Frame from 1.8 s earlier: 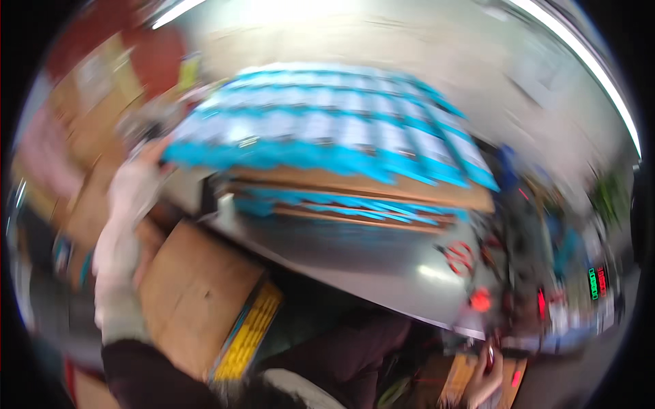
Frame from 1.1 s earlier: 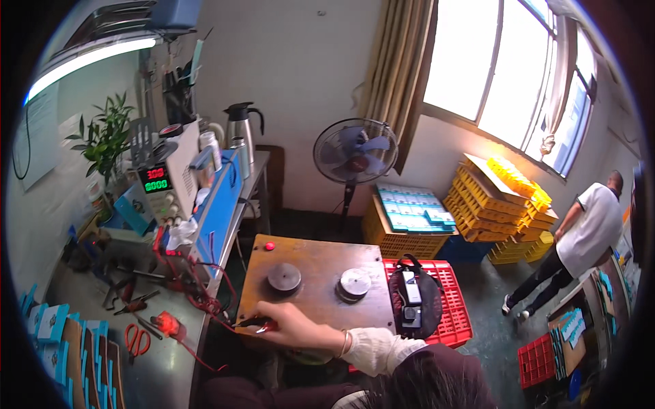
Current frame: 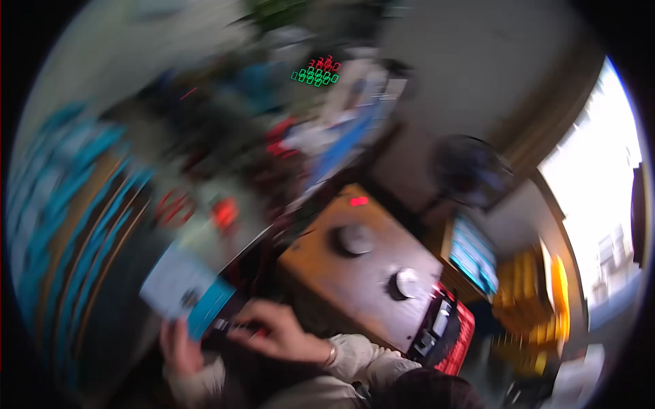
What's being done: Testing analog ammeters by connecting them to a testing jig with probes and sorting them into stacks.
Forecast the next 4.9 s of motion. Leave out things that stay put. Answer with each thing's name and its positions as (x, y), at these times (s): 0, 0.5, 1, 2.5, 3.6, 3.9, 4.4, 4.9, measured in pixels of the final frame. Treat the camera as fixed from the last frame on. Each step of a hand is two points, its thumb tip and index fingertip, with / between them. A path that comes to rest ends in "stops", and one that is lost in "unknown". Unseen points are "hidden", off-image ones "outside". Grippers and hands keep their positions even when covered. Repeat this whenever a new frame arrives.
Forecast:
blue and white analog ammeter: (187, 291) (202, 290) (209, 282) (284, 255) (466, 255) (462, 252) (460, 252) (465, 249)
red alligator clip with lead: (254, 330) (251, 343) hidden (333, 272) hidden hidden hidden hidden
black alligator clip with lead: (229, 325) (227, 334) (213, 329) (320, 279) hidden hidden hidden hidden
left hand: (184, 321)/(176, 304) (195, 324)/(183, 303) (183, 309)/(179, 289) (300, 268)/(286, 249) (125, 253)/(112, 229) (128, 245)/(118, 236) (128, 250)/(123, 231) (168, 226)/(140, 204)
right hand: (237, 335)/(240, 321) (228, 343)/(232, 333) (277, 281)/(278, 288) (322, 288)/(344, 241) (453, 258)/(481, 257) (452, 259)/(481, 258) (448, 257)/(477, 255) (449, 254)/(478, 252)

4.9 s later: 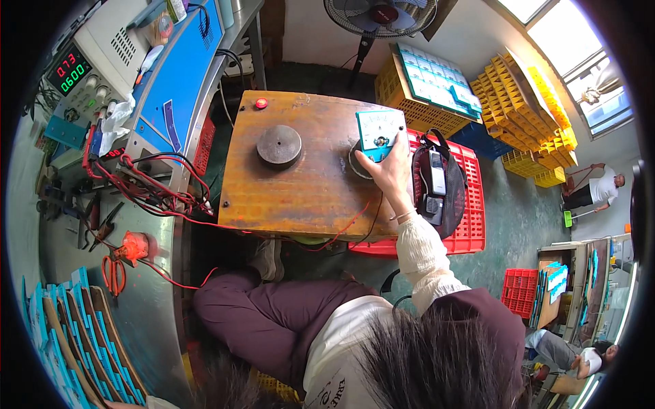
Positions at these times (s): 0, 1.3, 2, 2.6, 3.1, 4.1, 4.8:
blue and white analog ammeter: (382, 134) (184, 381) (178, 351) (173, 359) (179, 366) outside outside
red alligator clip with lead: hidden (209, 387) (207, 357) (200, 363) (208, 374) hidden (228, 376)
black alligator clip with lead: hidden (210, 402) (207, 374) (205, 383) (209, 390) outside (224, 378)
left hand: (115, 401)/(102, 407) (191, 404)/(180, 391) (185, 376)/(177, 363) (186, 387)/(172, 374) (188, 393)/(177, 377) outside outside
right hand: (360, 155)/(401, 130) (212, 391)/(207, 385) (210, 363)/(205, 354) (204, 367)/(198, 362) (210, 378)/(205, 373) outside (229, 380)/(224, 373)

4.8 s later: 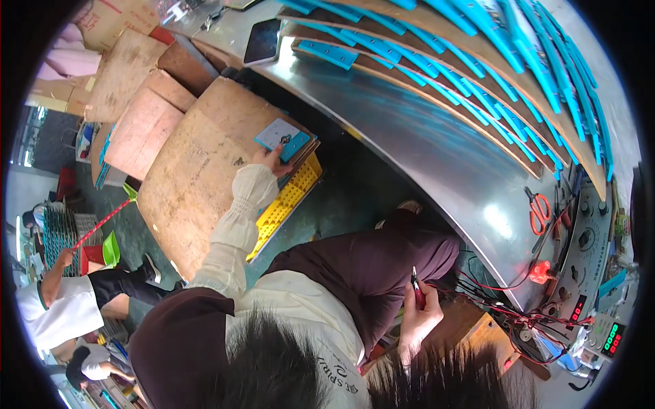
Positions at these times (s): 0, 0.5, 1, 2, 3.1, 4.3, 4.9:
blue and white analog ammeter: hidden outside (228, 51) (482, 264) outside outside outside
red alligator clip with lead: (418, 291) (443, 308) (442, 320) (463, 317) hidden hidden hidden
black alligator clip with lead: (414, 278) hidden hidden (454, 297) hidden hidden hidden
left hand: (282, 149)/(277, 147) outside (229, 85)/(222, 66) (469, 271)/(477, 253) (466, 352)/(477, 339) (449, 374)/(459, 365) (449, 374)/(460, 365)
right hand: (410, 284)/(419, 283) (437, 302)/(445, 300) (437, 314)/(443, 314) (455, 315)/(465, 319) (465, 403)/outside outside outside

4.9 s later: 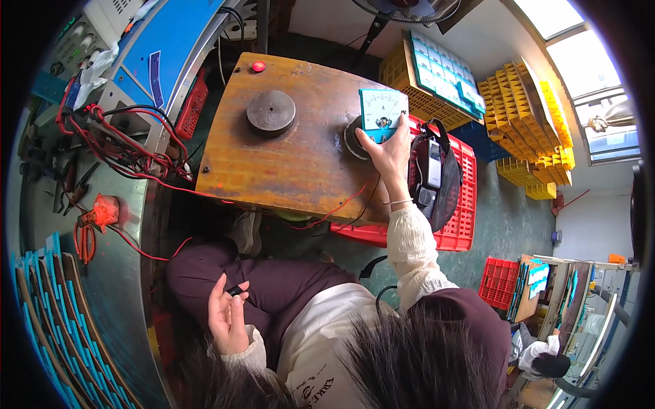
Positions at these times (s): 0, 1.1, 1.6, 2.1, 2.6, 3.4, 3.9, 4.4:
blue and white analog ammeter: (384, 116) (146, 391) (143, 382) (142, 360) (139, 365) outside outside outside
red alligator clip with lead: hidden (171, 390) (170, 382) (173, 363) (171, 364) (187, 387) (195, 353) (189, 331)
black alligator clip with lead: hidden (177, 406) (175, 398) (175, 380) (173, 386) (185, 388) hidden hidden
left hand: (236, 298)/(225, 276) (161, 407)/(146, 393) (158, 400)/(145, 386) (156, 380)/(141, 364) (153, 386)/(137, 369) outside outside outside
right hand: (360, 132)/(405, 114) (175, 394)/(170, 388) (175, 387)/(169, 380) (177, 368)/(170, 360) (176, 367)/(168, 361) (189, 391)/(183, 385) (195, 360)/(191, 352) (190, 338)/(185, 329)

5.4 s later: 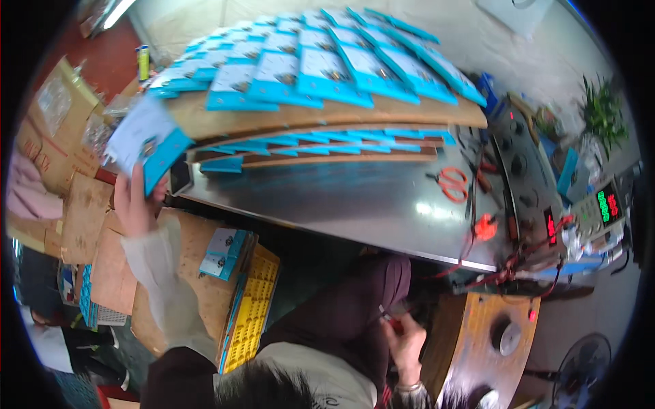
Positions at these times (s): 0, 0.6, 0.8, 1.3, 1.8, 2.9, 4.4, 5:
blue and white analog ammeter: (148, 141) (413, 263) (405, 263) (391, 259) (428, 285) outside (494, 392) (355, 248)
red alligator clip with lead: (392, 322) (405, 317) (396, 315) (398, 298) hidden hidden hidden (358, 283)
black alligator clip with lead: hidden (401, 304) (390, 299) (378, 298) hidden hidden hidden (342, 282)
left hand: (137, 167)/(144, 168) (404, 284)/(402, 257) (390, 277)/(392, 253) (377, 273)/(378, 251) (420, 306)/(426, 281) (413, 338)/(427, 321) (395, 319)/(405, 306) (339, 259)/(339, 235)
right hand: (383, 323)/(394, 318) (397, 314)/(407, 307) (382, 313)/(401, 304) (395, 304)/(404, 304) (408, 310)/(470, 296) (494, 404)/outside (482, 382)/(498, 399) (355, 287)/(358, 283)

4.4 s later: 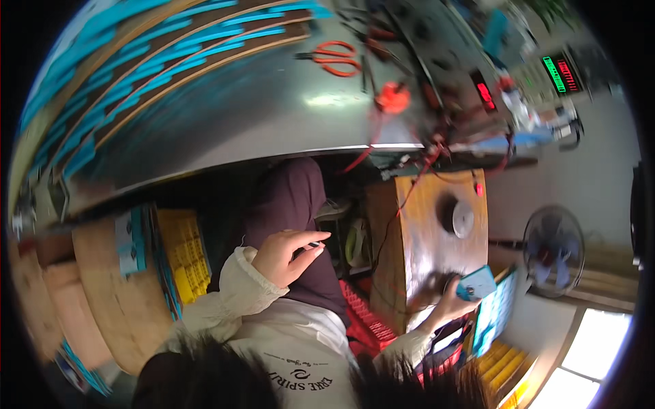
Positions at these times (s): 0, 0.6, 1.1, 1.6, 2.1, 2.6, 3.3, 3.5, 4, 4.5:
blue and white analog ammeter: (476, 284) (240, 183) (245, 187) (265, 184) (285, 181) (249, 180) (134, 289) (137, 284) (137, 284) hidden
red alligator clip with lead: hidden (253, 228) (263, 229) (286, 226) (312, 224) (265, 251) (233, 252) (264, 249) (272, 235) (334, 231)
black alligator clip with lead: hidden (234, 236) (240, 239) (264, 233) (289, 230) (249, 241) (222, 246) hidden hidden hidden
left hand: (321, 251)/(327, 230) (216, 211)/(209, 179) (221, 214)/(217, 185) (245, 206)/(243, 183) (271, 204)/(266, 177) (228, 226)/(218, 212) (133, 294)/(135, 294) (120, 303)/(121, 310) unknown
right hand: (458, 277)/(483, 291) (253, 235)/(255, 227) (261, 237)/(265, 228) (283, 233)/(289, 224) (307, 230)/(314, 220) (256, 251)/(255, 236) (224, 252)/(226, 242) (252, 250)/(257, 241) (261, 236)/(266, 225) (322, 230)/(329, 224)

